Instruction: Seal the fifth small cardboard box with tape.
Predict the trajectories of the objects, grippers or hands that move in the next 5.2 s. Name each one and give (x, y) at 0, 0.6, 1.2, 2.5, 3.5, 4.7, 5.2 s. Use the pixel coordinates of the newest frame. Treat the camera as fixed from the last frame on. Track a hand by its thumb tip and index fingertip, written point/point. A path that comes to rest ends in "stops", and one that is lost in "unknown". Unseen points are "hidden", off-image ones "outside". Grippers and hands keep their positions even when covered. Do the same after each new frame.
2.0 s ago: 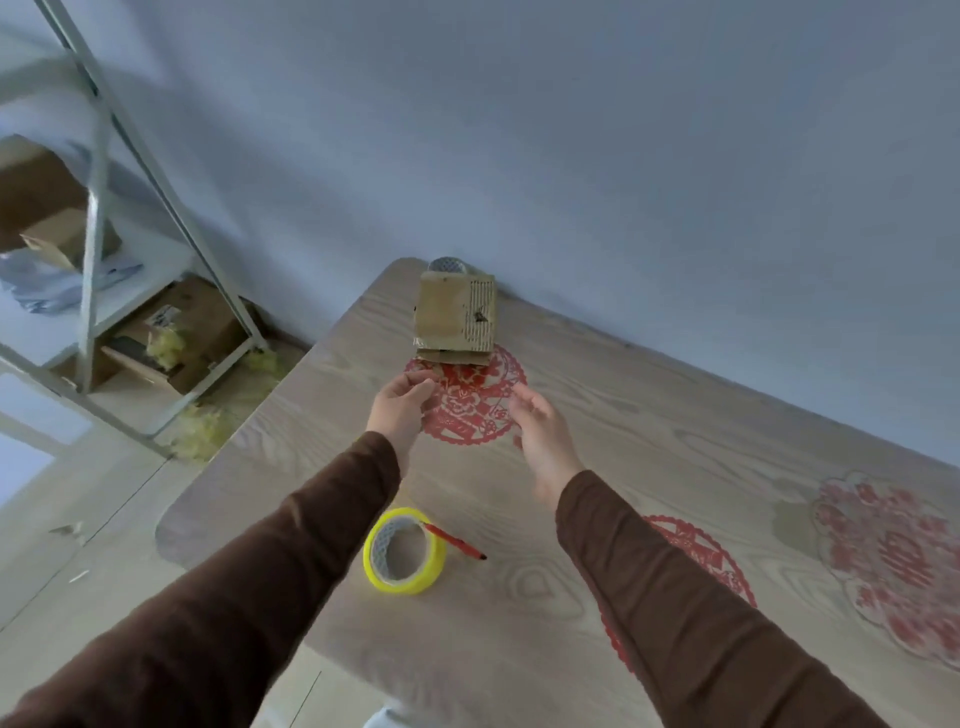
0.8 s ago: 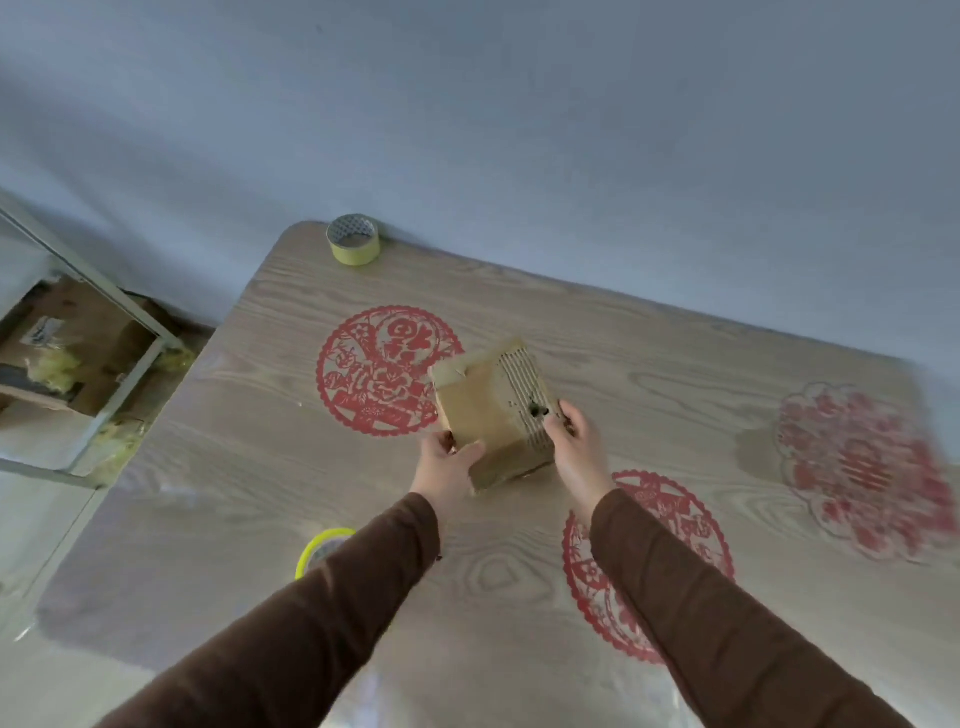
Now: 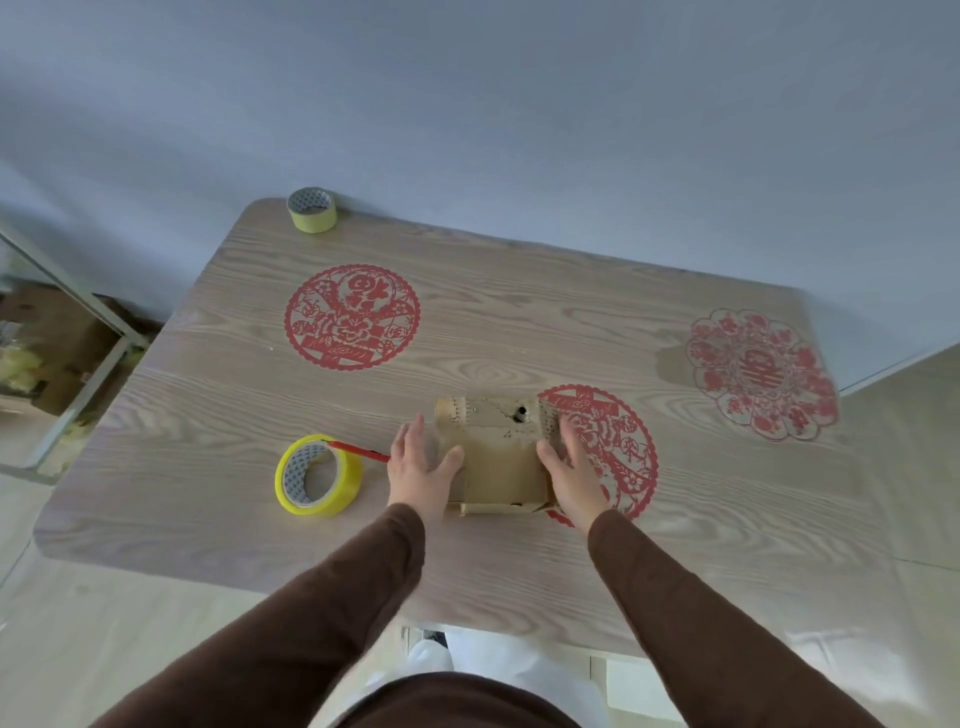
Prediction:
small cardboard box: (497, 455) (488, 461) (488, 463) (478, 456) (479, 441) stops
bright yellow tape roll: (318, 476) (318, 476) (318, 476) (318, 476) (318, 476) (336, 479) (370, 461)
red utility knife: (358, 450) (358, 450) (358, 450) (358, 450) (358, 450) (335, 425) (365, 398)
left hand: (459, 449)/(426, 419) (468, 448)/(434, 422) (470, 410)/(443, 407) (475, 411)/(453, 402) (459, 388)/(436, 384) (345, 439)/(332, 425) (386, 411)/(389, 409)
right hand: (537, 438)/(561, 411) (518, 439)/(525, 428) (506, 413)/(511, 399) (485, 414)/(502, 402) (492, 392)/(511, 386) (353, 432)/(337, 436) (386, 395)/(379, 391)

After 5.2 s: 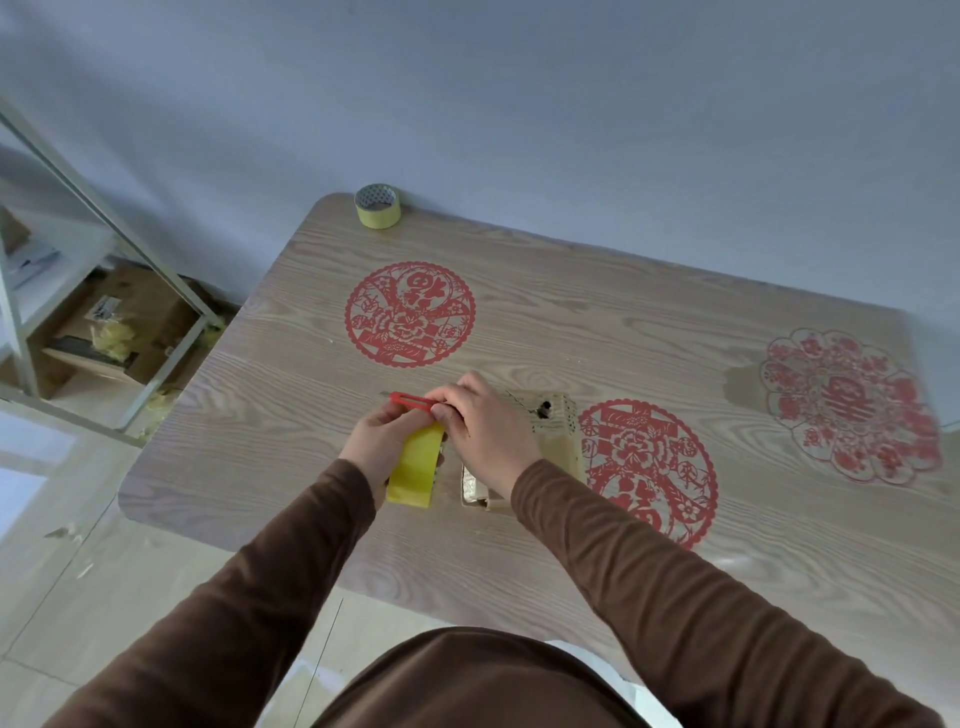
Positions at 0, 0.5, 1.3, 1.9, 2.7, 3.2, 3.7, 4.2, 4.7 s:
bright yellow tape roll: (415, 462) (442, 445) (471, 423) (532, 418) (585, 413) (593, 403) (601, 370) (634, 404) (607, 414)
red utility knife: (415, 402) (523, 338) (513, 434) (573, 417) (633, 398) (647, 378) (643, 338) (622, 370) (597, 382)
left hand: (435, 415)/(438, 413) (468, 393)/(463, 403) (454, 367)/(455, 382) (506, 375)/(500, 388) (522, 373)/(536, 390) (532, 373)/(533, 385) (470, 340)/(479, 345) (460, 398)/(466, 409) (469, 404)/(475, 425)
right hand: (436, 400)/(430, 395) (525, 351)/(522, 357) (486, 430)/(477, 421) (548, 419)/(537, 411) (611, 402)/(588, 398) (614, 379)/(606, 403) (615, 341)/(574, 344) (604, 380)/(610, 386) (582, 388)/(603, 399)

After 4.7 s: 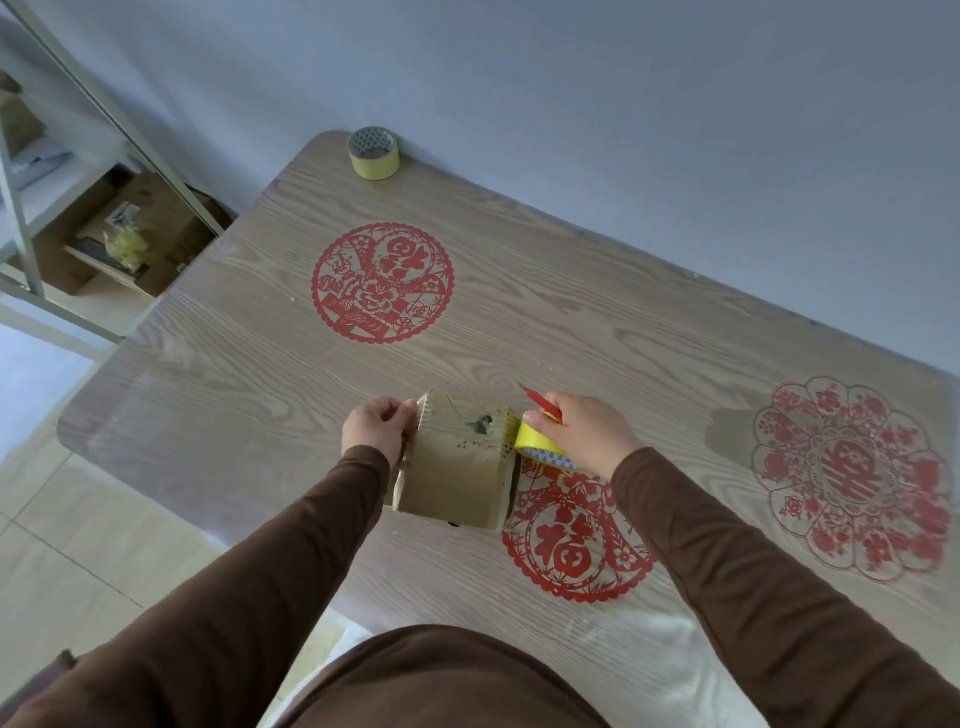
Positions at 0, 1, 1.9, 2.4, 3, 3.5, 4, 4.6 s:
small cardboard box: (456, 461) (433, 413) (425, 392) (431, 400) (423, 412) (436, 404) (419, 392) (413, 390)
bright yellow tape roll: (546, 444) (506, 481) (498, 467) (493, 427) (455, 385) (505, 486) (461, 488) (449, 490)
red utility knife: (545, 405) (538, 444) (528, 451) (541, 424) (503, 401) (530, 443) (483, 482) (477, 484)
left hand: (409, 399)/(411, 422) (441, 449)/(457, 367) (433, 457)/(438, 368) (442, 431)/(438, 344) (452, 433)/(423, 357) (445, 440)/(455, 367) (427, 415)/(470, 382) (448, 441)/(453, 446)
right hand: (527, 410)/(549, 424) (514, 441)/(508, 430) (506, 451)/(512, 435) (508, 410)/(506, 390) (468, 377)/(465, 371) (507, 441)/(511, 457) (458, 467)/(454, 463) (453, 469)/(443, 469)

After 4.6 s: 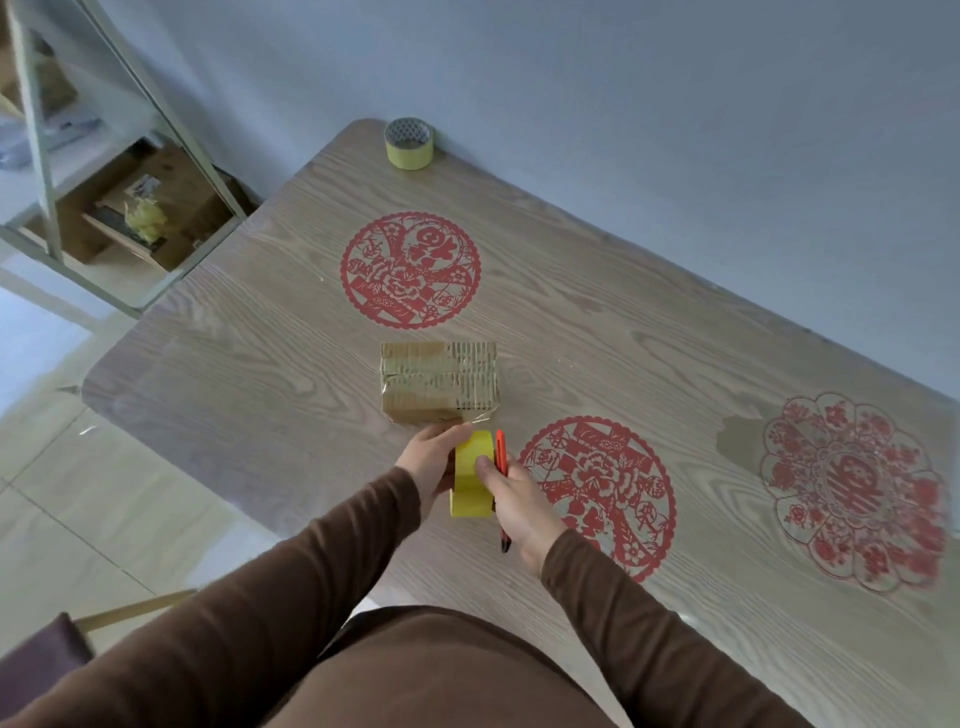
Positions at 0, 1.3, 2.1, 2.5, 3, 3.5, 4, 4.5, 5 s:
bright yellow tape roll: (473, 473) (462, 464) (428, 485) (430, 473) (467, 471) (463, 501) (458, 483) (461, 463) (464, 462)
red utility knife: (501, 468) (501, 397) (481, 388) (526, 424) (497, 483) (483, 477) (474, 459) (481, 449) (482, 450)
left hand: (473, 426)/(477, 431) (466, 417)/(463, 426) (444, 435)/(442, 443) (439, 434)/(436, 436) (468, 406)/(462, 408) (490, 326)/(480, 324) (481, 316)/(468, 325) (473, 316)/(470, 295) (492, 381)/(494, 324)
right hand: (479, 452)/(468, 452) (481, 404)/(490, 378) (459, 405)/(488, 390) (502, 408)/(499, 414) (471, 472)/(472, 448) (468, 472)/(477, 429) (463, 451)/(478, 413) (468, 442)/(481, 408) (469, 442)/(481, 408)

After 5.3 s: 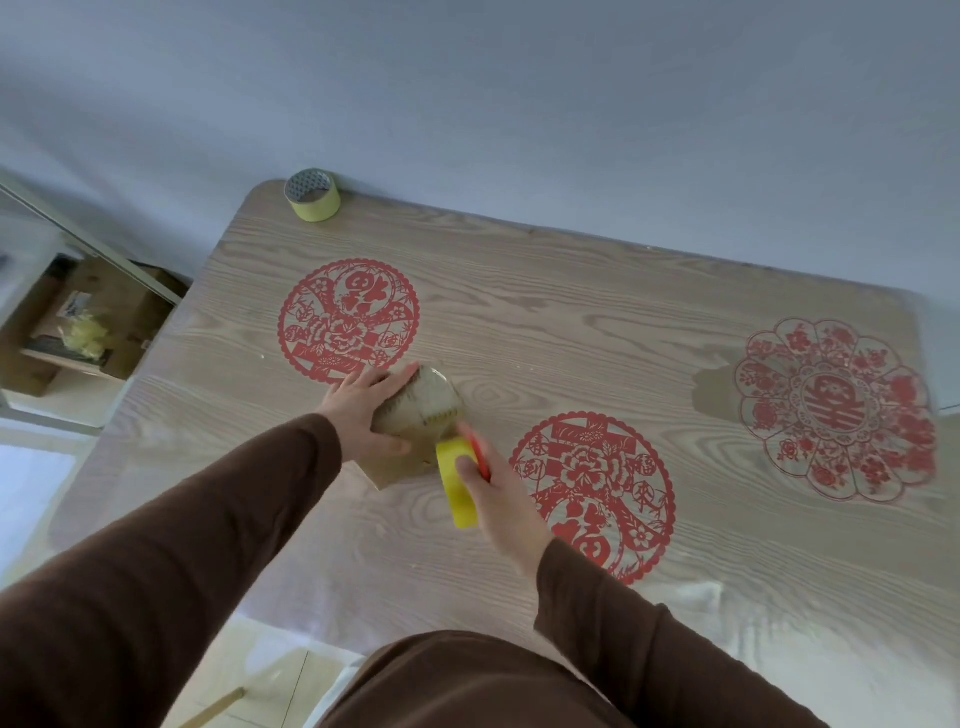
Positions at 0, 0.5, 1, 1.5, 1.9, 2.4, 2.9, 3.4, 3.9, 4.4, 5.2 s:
small cardboard box: (410, 426) (401, 419) (396, 409) (395, 397) (394, 396) (383, 429) (381, 415) (393, 400) (368, 419) (377, 418) (376, 400)
bright yellow tape roll: (459, 482) (409, 370) (442, 402) (477, 440) (472, 439) (419, 392) (398, 369) (474, 461) (417, 418) (417, 413) (441, 506)
red utility knife: (475, 453) (442, 359) (461, 377) (480, 393) (484, 392) (462, 371) (442, 367) (481, 431) (453, 396) (457, 416) (463, 484)
left hand: (413, 449)/(414, 365) (406, 410)/(374, 357) (424, 428)/(370, 353) (433, 455)/(390, 368) (421, 433)/(393, 346) (408, 432)/(400, 373) (419, 424)/(373, 356) (417, 424)/(410, 363) (369, 391)/(382, 347) (408, 445)/(390, 358) (393, 423)/(431, 392)
right hand: (460, 461)/(458, 425) (419, 369)/(418, 342) (444, 381)/(426, 344) (468, 402)/(451, 396) (466, 401)/(448, 394) (435, 385)/(419, 350) (421, 372)/(421, 371) (472, 430)/(455, 420) (424, 395)/(420, 371) (429, 417)/(419, 412) (439, 475)/(435, 484)

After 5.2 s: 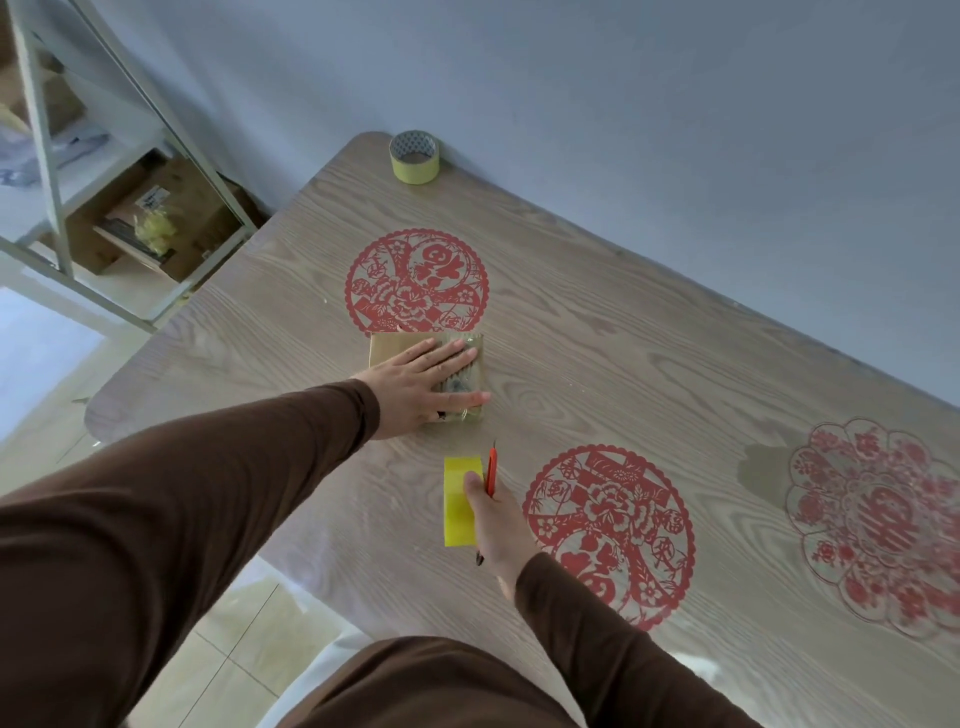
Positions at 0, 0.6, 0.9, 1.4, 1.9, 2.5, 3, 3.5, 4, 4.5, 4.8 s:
small cardboard box: (429, 377) (424, 376) (424, 376) (424, 376) (424, 376) (424, 376) (424, 376) (424, 376) (429, 373) (428, 369) (472, 411)
bright yellow tape roll: (462, 500) (431, 510) (419, 518) (423, 511) (422, 501) (372, 536) (342, 555) (312, 548) (327, 546) stops
red utility knife: (489, 485) (475, 493) (474, 443) (463, 439) (498, 403) (452, 431) (392, 482) (387, 554) (391, 563) stops
left hand: (437, 403)/(484, 385) (457, 443)/(456, 449) (450, 446)/(448, 450) (450, 444)/(448, 456) (448, 433)/(446, 443) (424, 444)/(428, 453) (403, 470)/(406, 458) (392, 530)/(368, 460) (447, 420)/(430, 345) (445, 416)/(440, 351) (451, 456)/(470, 392)
right hand: (470, 469)/(461, 476) (450, 472)/(439, 489) (485, 435)/(507, 461) (480, 423)/(499, 446) (487, 403)/(497, 388) (478, 424)/(476, 430) (413, 469)/(416, 479) (398, 526)/(406, 541) (458, 417)/(472, 379) (458, 420)/(467, 391) (506, 460)/(516, 426)

